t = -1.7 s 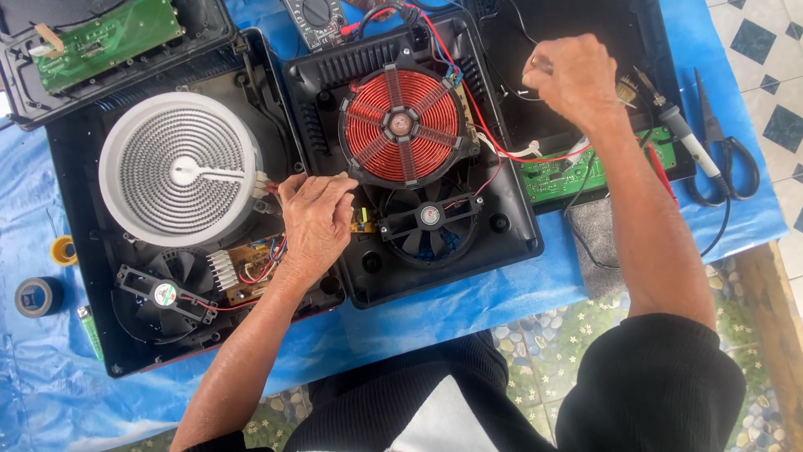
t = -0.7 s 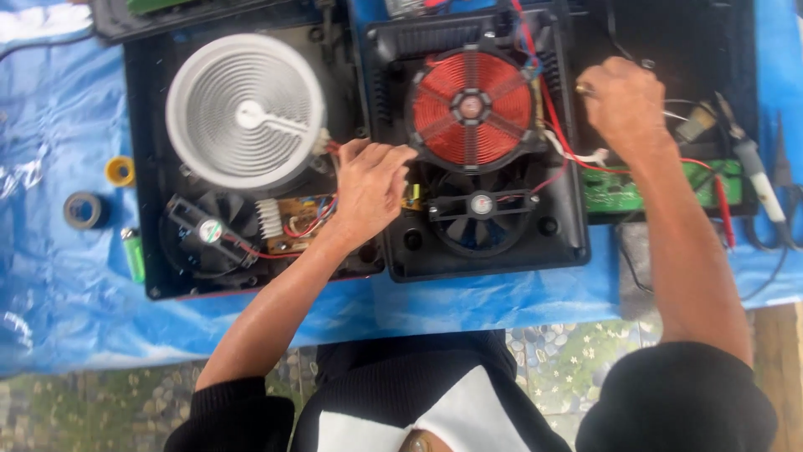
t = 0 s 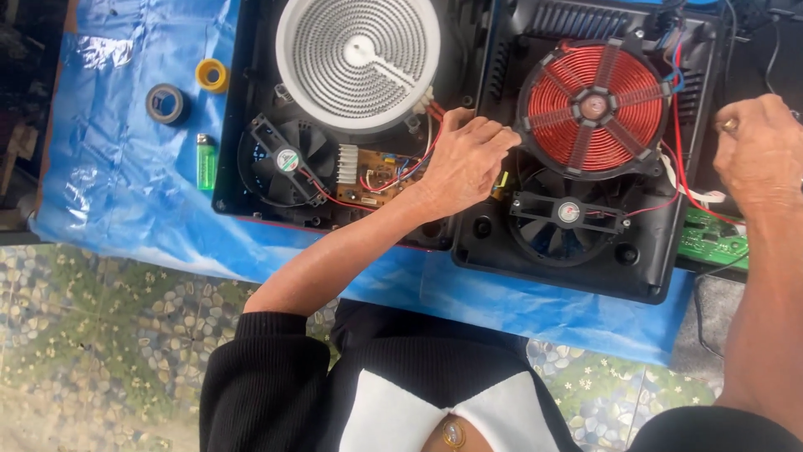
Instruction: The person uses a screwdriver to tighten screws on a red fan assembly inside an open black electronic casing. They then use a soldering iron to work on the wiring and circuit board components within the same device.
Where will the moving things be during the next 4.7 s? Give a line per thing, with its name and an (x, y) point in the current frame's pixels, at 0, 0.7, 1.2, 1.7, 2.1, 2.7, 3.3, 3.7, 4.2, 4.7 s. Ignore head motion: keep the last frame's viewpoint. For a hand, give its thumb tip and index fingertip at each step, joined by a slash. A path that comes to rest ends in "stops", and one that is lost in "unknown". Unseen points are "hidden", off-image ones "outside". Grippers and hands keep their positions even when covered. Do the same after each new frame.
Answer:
clear-handled screwdriver with brass cap: (730, 126) (734, 121) (754, 97) (546, 106) (531, 114) (527, 113) (532, 120) (527, 151) (579, 178) (547, 172)
left hand: (495, 153)/(515, 139) (493, 150)/(514, 136) (475, 148)/(515, 116) (476, 149)/(511, 112) (480, 150)/(516, 112) (482, 148)/(518, 110) (481, 149)/(515, 113) (483, 149)/(513, 120) (478, 145)/(512, 120) (487, 159)/(516, 140)
right hand: (732, 134)/(725, 126) (738, 126)/(737, 118) (696, 124)/(699, 106) (526, 144)/(523, 140) (516, 146)/(518, 141) (511, 147)/(513, 139) (523, 135)/(520, 137) (521, 154)/(522, 158) (543, 179)/(544, 168) (524, 172)/(526, 166)

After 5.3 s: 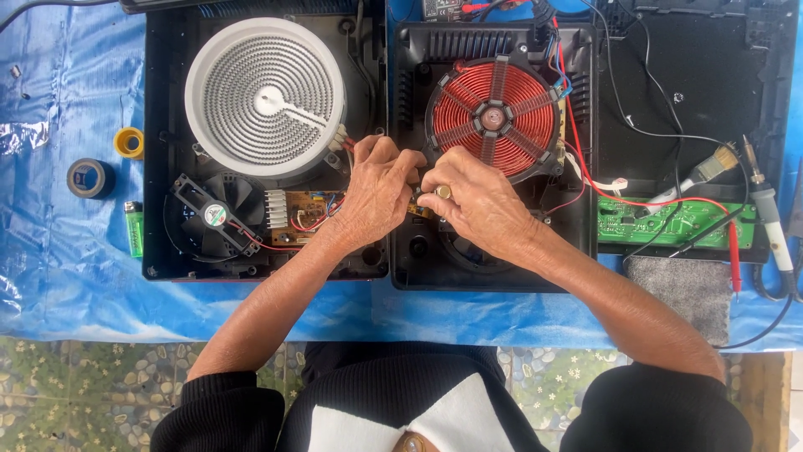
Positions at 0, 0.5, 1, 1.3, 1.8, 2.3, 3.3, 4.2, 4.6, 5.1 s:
clear-handled screwdriver with brass cap: (442, 192) (474, 168) (474, 168) (471, 170) (471, 168) (469, 165) (457, 182) (453, 180) (451, 182) (458, 179)
left hand: (401, 179)/(424, 162) (399, 178)/(423, 163) (402, 180)/(421, 166) (404, 179)/(422, 169) (398, 181)/(418, 167) (397, 177)/(414, 166) (408, 177)/(406, 183) (404, 185)/(406, 188) stops
right hand: (425, 194)/(429, 188) (446, 170)/(447, 171) (448, 167)/(448, 166) (449, 168)/(447, 166) (450, 166)/(447, 165) (454, 159)/(450, 161) (433, 179)/(437, 178) (430, 178)/(433, 175) (429, 179)/(432, 178) (435, 175)/(435, 178)

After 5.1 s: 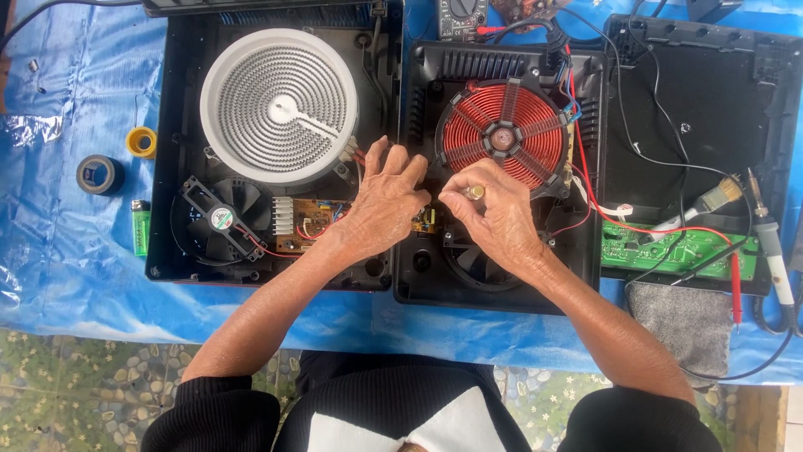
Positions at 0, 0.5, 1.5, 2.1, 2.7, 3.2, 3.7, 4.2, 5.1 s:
clear-handled screwdriver with brass cap: (470, 193) (475, 190) (475, 186) (518, 182) (458, 164) (469, 153) (484, 154) (486, 164) (462, 156)
left hand: (416, 200)/(416, 202) (415, 202)/(411, 205) (420, 190)/(406, 191) (422, 168)/(412, 178) (418, 151)/(427, 150) (428, 156)/(443, 149) (432, 158)/(435, 158) (429, 168)/(424, 166) (430, 177)/(428, 177)
right hand: (447, 189)/(448, 191) (456, 183)/(456, 187) (464, 176)/(459, 178) (485, 168)/(481, 185) (423, 165)/(436, 149) (443, 151)/(446, 150) (442, 165)/(444, 152) (456, 163)/(458, 161) (450, 170)/(447, 168)

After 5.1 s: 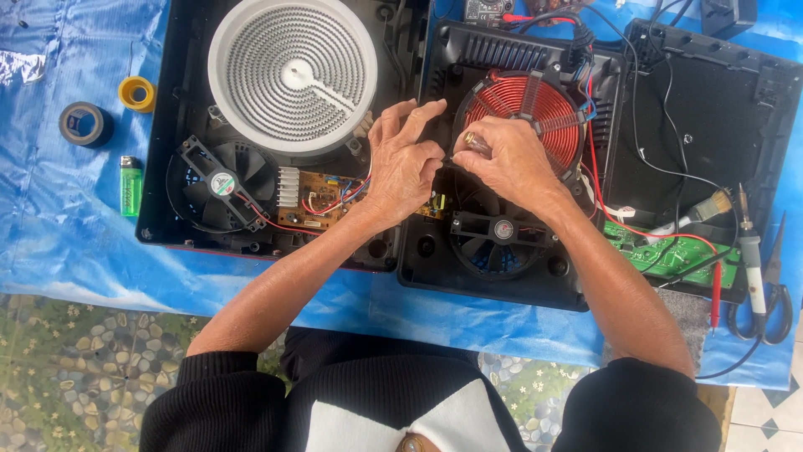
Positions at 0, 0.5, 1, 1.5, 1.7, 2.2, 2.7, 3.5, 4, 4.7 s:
clear-handled screwdriver with brass cap: (477, 143) (468, 145) (460, 146) (468, 262) (469, 313) (461, 302) (464, 303) (487, 273) (465, 141) (459, 136)
left hand: (438, 162)/(437, 161) (434, 167)/(439, 169) (444, 181)/(441, 169) (447, 177)/(441, 163) (452, 176)/(443, 162) (454, 155)/(451, 158) stops
right hand: (462, 156)/(460, 154) (461, 160)/(463, 160) (458, 159)/(466, 160) (478, 267)/(479, 255) (476, 324)/(477, 315) (461, 310)/(465, 303) (461, 309)/(467, 303) (479, 282)/(481, 276) (464, 151)/(465, 143) (461, 144)/(462, 142)

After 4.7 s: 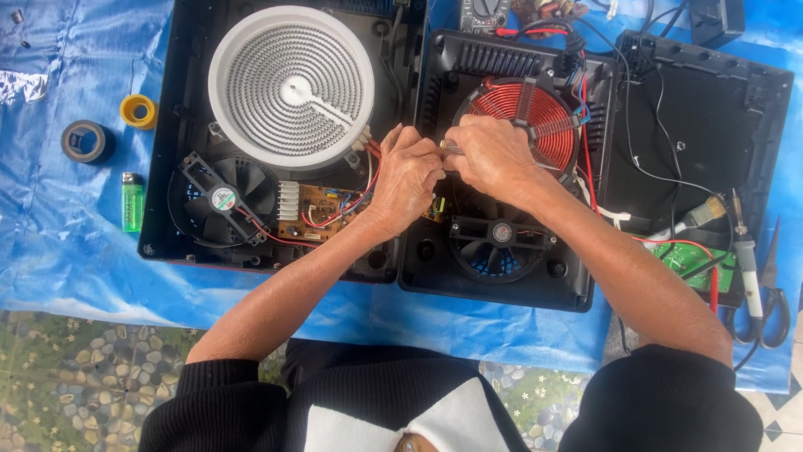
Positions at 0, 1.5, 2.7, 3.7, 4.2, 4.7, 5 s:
clear-handled screwdriver with brass cap: (453, 148) (482, 165) stops

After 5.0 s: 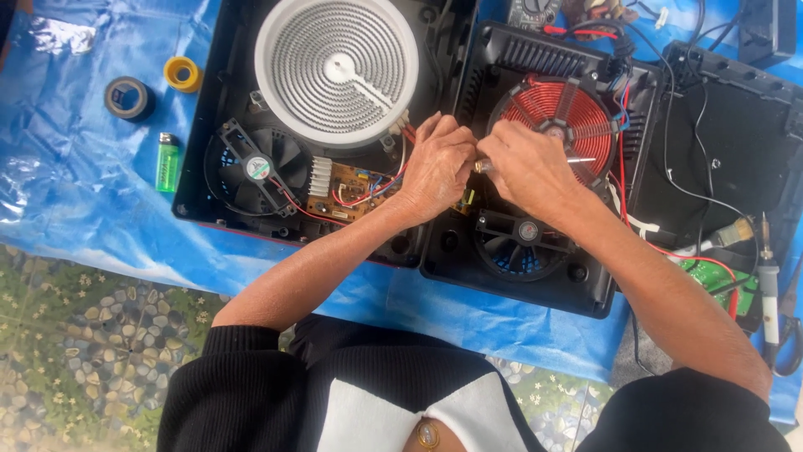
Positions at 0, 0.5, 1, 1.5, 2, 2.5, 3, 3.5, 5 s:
clear-handled screwdriver with brass cap: (517, 163) (522, 168) (521, 169) (521, 167) (528, 165) (519, 161) (523, 159) (512, 145) (493, 141)
right hand: (491, 161)/(494, 151) (491, 170)/(493, 154) (491, 168)/(497, 156) (494, 166)/(497, 157) (508, 172)/(507, 154) (511, 168)/(510, 150) (513, 162)/(515, 144) (507, 142)/(510, 128) (488, 139)/(488, 118)

